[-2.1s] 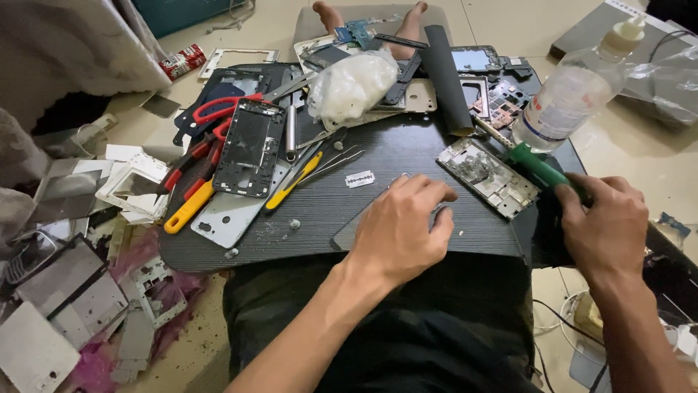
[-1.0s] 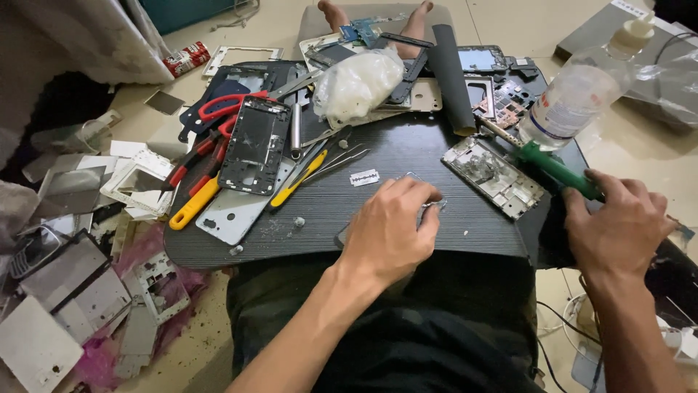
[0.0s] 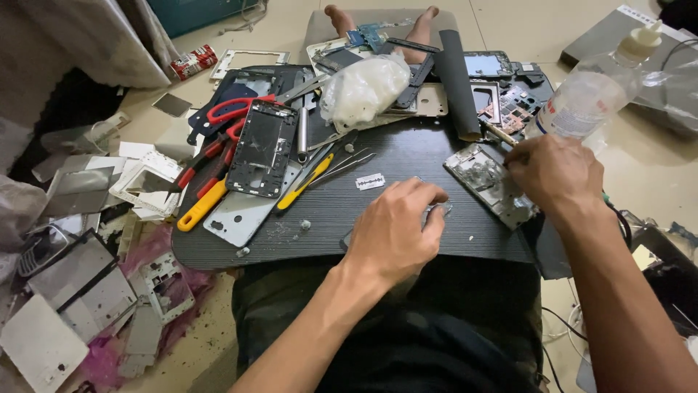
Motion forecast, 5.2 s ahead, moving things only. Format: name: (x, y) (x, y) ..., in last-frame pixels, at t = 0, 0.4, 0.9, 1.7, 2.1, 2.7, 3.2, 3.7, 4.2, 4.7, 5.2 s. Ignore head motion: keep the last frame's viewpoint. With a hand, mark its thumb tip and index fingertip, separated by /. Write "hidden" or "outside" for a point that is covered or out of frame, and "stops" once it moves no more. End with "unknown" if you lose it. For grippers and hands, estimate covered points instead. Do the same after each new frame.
double-edge razor blade: (370, 181) (370, 181) (370, 181) (370, 181) (370, 181) (375, 187) (376, 191) (384, 195) (388, 192) stops
left hand: (436, 210)/(440, 201) (433, 212)/(438, 203) (367, 211)/(368, 199) (364, 180)/(358, 176) (362, 179)/(362, 171) (372, 191)/(368, 188) (371, 185)/(364, 194) (380, 196)/(376, 197) (377, 193)/(380, 208) (385, 194)/(376, 198) (380, 197)/(381, 189)
right hand: (520, 171)/(510, 163) (502, 167)/(503, 157) (490, 164)/(491, 157) (394, 222)/(433, 180) (394, 228)/(422, 183) (384, 228)/(420, 188) (383, 226)/(418, 178) (398, 213)/(432, 189) (416, 206)/(415, 186) stops

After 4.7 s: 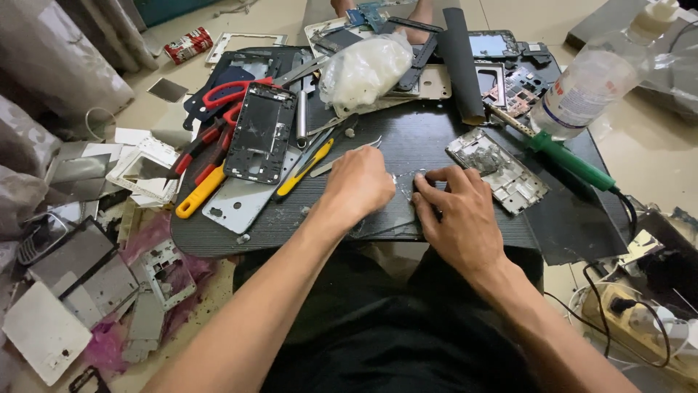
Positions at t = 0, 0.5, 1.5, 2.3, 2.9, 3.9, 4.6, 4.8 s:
clear cracked glass sheet: (397, 205) (400, 205) (401, 204) (398, 205) (398, 206) (401, 204) (390, 201) (381, 201)
left hand: (385, 181)/(375, 185) (380, 185)/(381, 177) (388, 180)/(381, 187) (374, 179)/(371, 193) (383, 185)/(376, 191) (385, 178)/(379, 182) (353, 179)/(352, 182) (344, 178)/(340, 185)
right hand: (414, 196)/(412, 178) (415, 196)/(414, 177) (415, 197)/(412, 178) (416, 196)/(412, 177) (414, 197)/(412, 179) (417, 195)/(413, 177) (414, 189)/(419, 174) (390, 213)/(405, 174)

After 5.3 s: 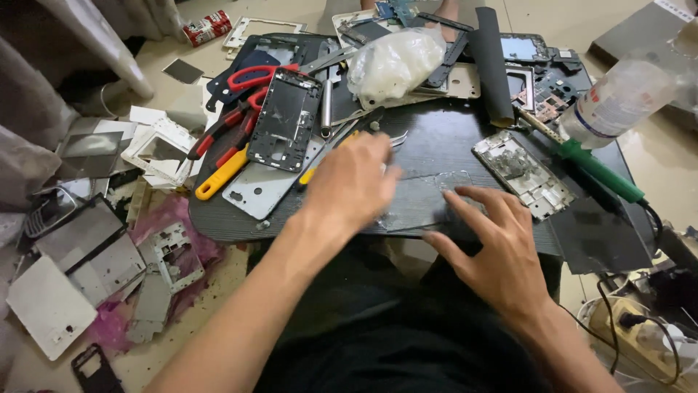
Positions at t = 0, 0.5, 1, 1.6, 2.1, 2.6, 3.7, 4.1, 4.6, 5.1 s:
clear cracked glass sheet: (423, 201) (436, 206) (440, 213) (443, 202) (453, 194) (448, 205) (456, 174) (397, 141) (257, 89) (151, 54)
left hand: (395, 169)/(384, 164) (419, 234)/(414, 185) (428, 243)/(421, 187) (383, 178)/(388, 183) (397, 190)/(403, 189) (410, 193)/(404, 196) (414, 199)/(417, 202) (361, 166)/(365, 163) (245, 113)/(251, 113) (146, 83)/(151, 80)
right hand: (428, 236)/(445, 191) (457, 244)/(454, 223) (453, 241)/(432, 256) (472, 217)/(456, 235) (476, 205)/(461, 221) (473, 214)/(459, 228) (464, 191)/(466, 189) (423, 154)/(413, 163) (387, 139)/(382, 154) (355, 129)/(350, 145)

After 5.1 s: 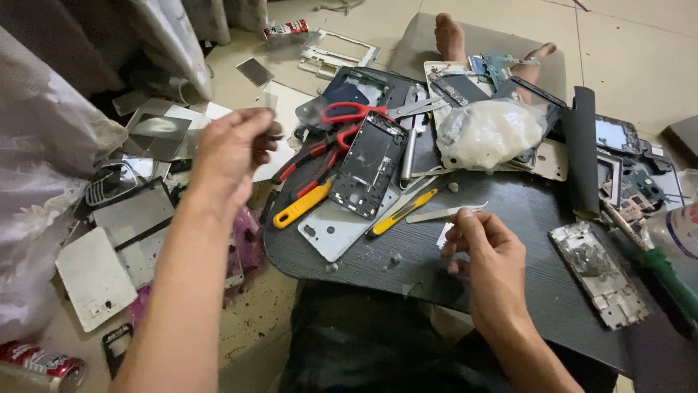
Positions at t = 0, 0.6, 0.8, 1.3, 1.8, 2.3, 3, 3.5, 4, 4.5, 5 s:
clear cracked glass sheet: (281, 93) (251, 133) (255, 125) (257, 123) (283, 137) hidden hidden hidden hidden hidden hidden
small glass shard: (413, 291) (413, 291) (413, 291) (413, 291) (413, 291) (413, 291) (413, 291) (430, 290) (449, 289) (452, 309) (452, 309)
left hand: (269, 119)/(272, 115) (248, 153)/(256, 158) (252, 158)/(258, 165) (252, 159)/(252, 164) (262, 145)/(263, 142) (387, 243)/(386, 237) (417, 319)/(415, 300) (431, 309)/(432, 307) (453, 299)/(454, 293) (448, 298)/(447, 283) (457, 299)/(451, 285)
right hand: (465, 215)/(453, 228) (461, 198)/(449, 209) (466, 197)/(454, 208) (482, 214)/(465, 224) (519, 273)/(499, 280) (528, 308)/(520, 306) (519, 311)/(511, 303) (498, 319)/(497, 306) (457, 322)/(463, 292) (528, 310)/(540, 289) (585, 315)/(651, 292)

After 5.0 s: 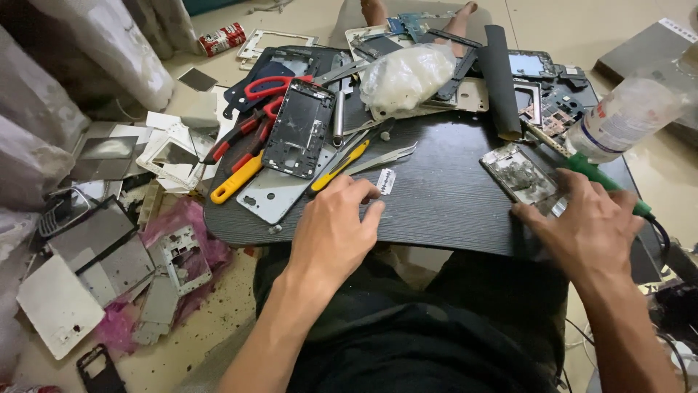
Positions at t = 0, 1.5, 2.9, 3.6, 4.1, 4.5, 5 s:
double-edge razor blade: (386, 181) (386, 181) (386, 181) (364, 173) (490, 181) (563, 196) (562, 204)
curved metal tweezers: (382, 159) (382, 159) (382, 159) (366, 163) (496, 174) (575, 196) (582, 225)
yellow-handled brush: (340, 165) (343, 164) (393, 182) (398, 153) (536, 175) (613, 193) (540, 211)
silver metal phone midframe: (528, 182) (291, 202) (326, 219) (326, 211) (326, 208) (333, 209) (336, 214)
left hand: (377, 205)/(374, 197) (265, 202)/(267, 213) (304, 220)/(314, 225) (302, 213)/(313, 215) (303, 209)/(315, 217) (310, 211)/(322, 220) (314, 214)/(325, 223)
right hand: (513, 209)/(564, 174) (362, 139)/(378, 157) (390, 197)/(399, 202) (388, 177)/(396, 172) (512, 199)/(523, 195) (580, 211)/(600, 222) (519, 200)/(534, 207)

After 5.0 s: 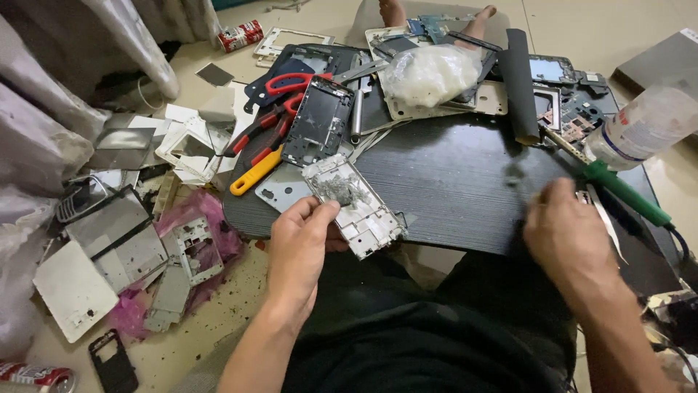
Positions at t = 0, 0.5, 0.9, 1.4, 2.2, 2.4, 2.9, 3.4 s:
yellow-handled brush: (559, 213) (481, 228) (493, 237) (483, 256) (514, 186) (437, 209) (441, 183) (475, 146)
right hand: (536, 200)/(551, 208) (474, 238)/(494, 236) (488, 247)/(504, 254) (482, 271)/(501, 273) (514, 198)/(528, 198) (444, 222)/(445, 218) (446, 196)/(452, 189) (476, 150)/(484, 157)

